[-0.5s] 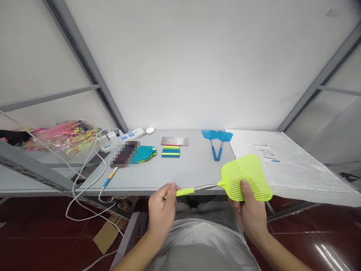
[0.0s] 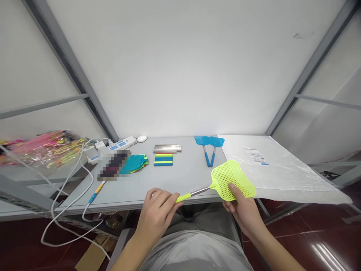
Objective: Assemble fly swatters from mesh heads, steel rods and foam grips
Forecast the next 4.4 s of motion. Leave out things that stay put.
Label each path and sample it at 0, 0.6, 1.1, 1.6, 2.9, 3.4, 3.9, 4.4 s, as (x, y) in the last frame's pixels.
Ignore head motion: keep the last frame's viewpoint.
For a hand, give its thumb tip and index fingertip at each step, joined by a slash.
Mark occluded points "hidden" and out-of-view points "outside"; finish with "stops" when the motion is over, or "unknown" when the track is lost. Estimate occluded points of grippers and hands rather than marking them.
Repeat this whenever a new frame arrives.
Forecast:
yellow-green fly swatter: (210, 187) (210, 158) (201, 144) (208, 147) (210, 149) stops
blue foam grip: (163, 165) (163, 165) (163, 165) (163, 165) (163, 165) (164, 167) (165, 176) (167, 174)
left hand: (177, 202)/(179, 198) (203, 167)/(200, 177) (204, 144)/(204, 153) (209, 147)/(207, 149) (181, 160)/(184, 157) (159, 168)/(162, 164) (162, 174)/(159, 173) (160, 172)/(162, 173)
right hand: (228, 182)/(227, 187) (223, 163)/(218, 159) (216, 168)/(212, 164) (217, 170)/(213, 166) (215, 169)/(214, 165) (184, 154)/(182, 155) (167, 144)/(168, 146) (171, 138)/(171, 141)

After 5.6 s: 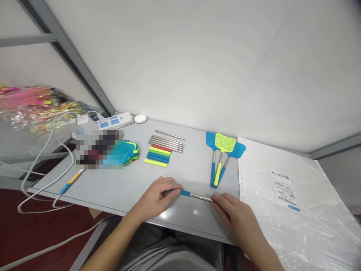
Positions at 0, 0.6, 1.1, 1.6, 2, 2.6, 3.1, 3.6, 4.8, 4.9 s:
blue foam grip: (179, 192) (158, 192) (133, 193) (126, 201) (105, 207) (81, 213) (175, 188) (173, 182) (167, 176) (166, 176)
telescopic steel rod: (203, 198) (171, 200) (156, 205) (143, 207) (95, 178) (63, 186) (188, 184) (193, 183) stops
blue mesh swatter head: (119, 153) (119, 153) (119, 153) (119, 153) (119, 153) (110, 160) (219, 179) hidden (227, 190) (225, 190)
left hand: (179, 191)/(184, 193) (150, 172)/(155, 177) (111, 162)/(117, 168) (101, 174)/(129, 182) (89, 196)/(94, 206) (57, 198)/(76, 209) (178, 191)/(183, 192) (181, 185)/(187, 182) (176, 185)/(184, 181) (175, 185)/(183, 181)
right hand: (216, 205)/(211, 200) (177, 205)/(170, 198) (167, 208)/(166, 211) (156, 209)/(158, 214) (118, 178)/(116, 157) (115, 166)/(110, 159) (208, 187)/(209, 190) unknown

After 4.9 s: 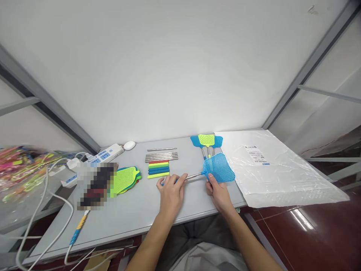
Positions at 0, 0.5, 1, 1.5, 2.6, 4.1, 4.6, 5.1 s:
blue foam grip: (172, 181) (163, 183) hidden hidden hidden outside outside (92, 250)
telescopic steel rod: (195, 176) (191, 178) (194, 181) (192, 179) (210, 208) (254, 251) (266, 239) (264, 230)
blue mesh swatter head: (219, 169) (217, 171) (217, 166) (210, 156) (258, 182) outside outside outside
left hand: (183, 182)/(188, 177) (180, 182)/(186, 179) (186, 187)/(188, 184) (192, 185)/(193, 194) (189, 226)/(188, 232) outside/(163, 268) outside (72, 237)/(84, 250)

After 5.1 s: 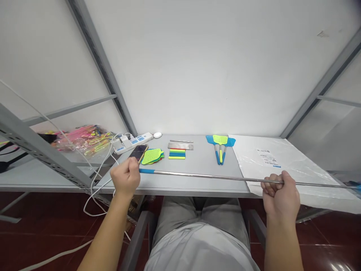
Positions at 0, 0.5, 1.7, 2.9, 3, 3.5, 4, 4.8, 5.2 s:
blue foam grip: (141, 171) (147, 185) (158, 177) (135, 175) (132, 175) (142, 174) (159, 173) (176, 175) (163, 172)
telescopic steel rod: (248, 179) (246, 181) (241, 176) (224, 173) (221, 173) (223, 172) (221, 174) (223, 179) (206, 173)
blue mesh swatter head: (358, 188) hidden (325, 175) (331, 170) (325, 168) (316, 168) (295, 173) (292, 182) (274, 175)
left hand: (135, 159)/(137, 170) (138, 173)/(138, 181) (145, 176)/(158, 175) (117, 173)/(132, 173) (114, 174)/(129, 173) (136, 172)/(148, 170) (153, 170)/(162, 169) (176, 171)/(184, 172) (161, 168)/(170, 169)
right hand: (279, 173)/(283, 189) (249, 172)/(245, 181) (224, 175)/(221, 172) (252, 172)/(252, 170) (256, 170)/(255, 169) (245, 169)/(246, 170) (243, 169)/(234, 171) (255, 175)/(244, 164) (248, 177)/(245, 163)

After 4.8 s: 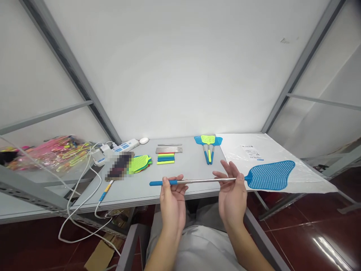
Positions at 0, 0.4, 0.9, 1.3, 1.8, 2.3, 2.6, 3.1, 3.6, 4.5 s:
blue foam grip: (164, 183) (149, 182) (146, 187) (148, 194) (150, 193) (179, 192) (194, 190) (210, 169) (221, 155) (215, 163)
telescopic steel rod: (210, 180) (194, 177) (189, 178) (189, 182) (192, 180) (197, 184) (203, 182) (217, 158) (225, 143) (219, 150)
blue mesh swatter head: (271, 175) (256, 171) (242, 168) (242, 168) (242, 167) (229, 171) (229, 161) (231, 144) (232, 132) (225, 141)
left hand: (163, 178)/(172, 178) (147, 177)/(157, 176) (129, 180)/(134, 180) (128, 176)/(140, 177) (132, 177)/(145, 177) (175, 176)/(179, 181) (194, 188)/(195, 194) (212, 165)/(214, 170) (219, 155)/(216, 158) (200, 154)/(199, 158)
right hand: (240, 173)/(229, 163) (233, 176)/(230, 162) (244, 168)/(247, 161) (241, 167)/(241, 164) (236, 168)/(233, 168) (224, 173)/(221, 180) (210, 173)/(207, 176) (214, 168)/(211, 168) (222, 147)/(224, 154) (218, 150)/(219, 157)

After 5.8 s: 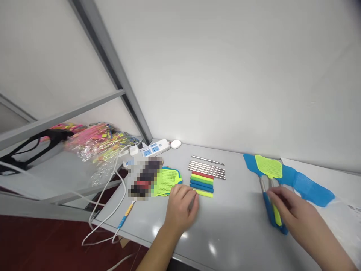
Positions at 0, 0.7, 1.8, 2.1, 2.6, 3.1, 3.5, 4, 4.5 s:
yellow-green foam grip: (202, 193) (200, 197) (216, 221) (224, 227) (247, 251) (222, 230) (209, 223) (214, 224) (168, 222)
telescopic steel rod: (208, 160) (206, 159) (246, 238) (257, 246) (271, 262) (249, 245) (235, 237) (231, 230) (173, 209)
left hand: (197, 198)/(200, 198) (197, 204)/(199, 204) (215, 225)/(219, 225) (225, 231)/(228, 233) (248, 256)/(251, 256) (224, 204)/(228, 212) (208, 194)/(214, 204) (206, 191)/(220, 218) (166, 229)/(169, 242)
right hand: (268, 195)/(268, 196) (205, 159)/(207, 160) (266, 251)/(259, 247) (278, 259)/(272, 258) (276, 267)/(271, 268) (247, 246)/(246, 250) (242, 242)/(241, 250) (233, 231)/(233, 239) (177, 211)/(173, 197)

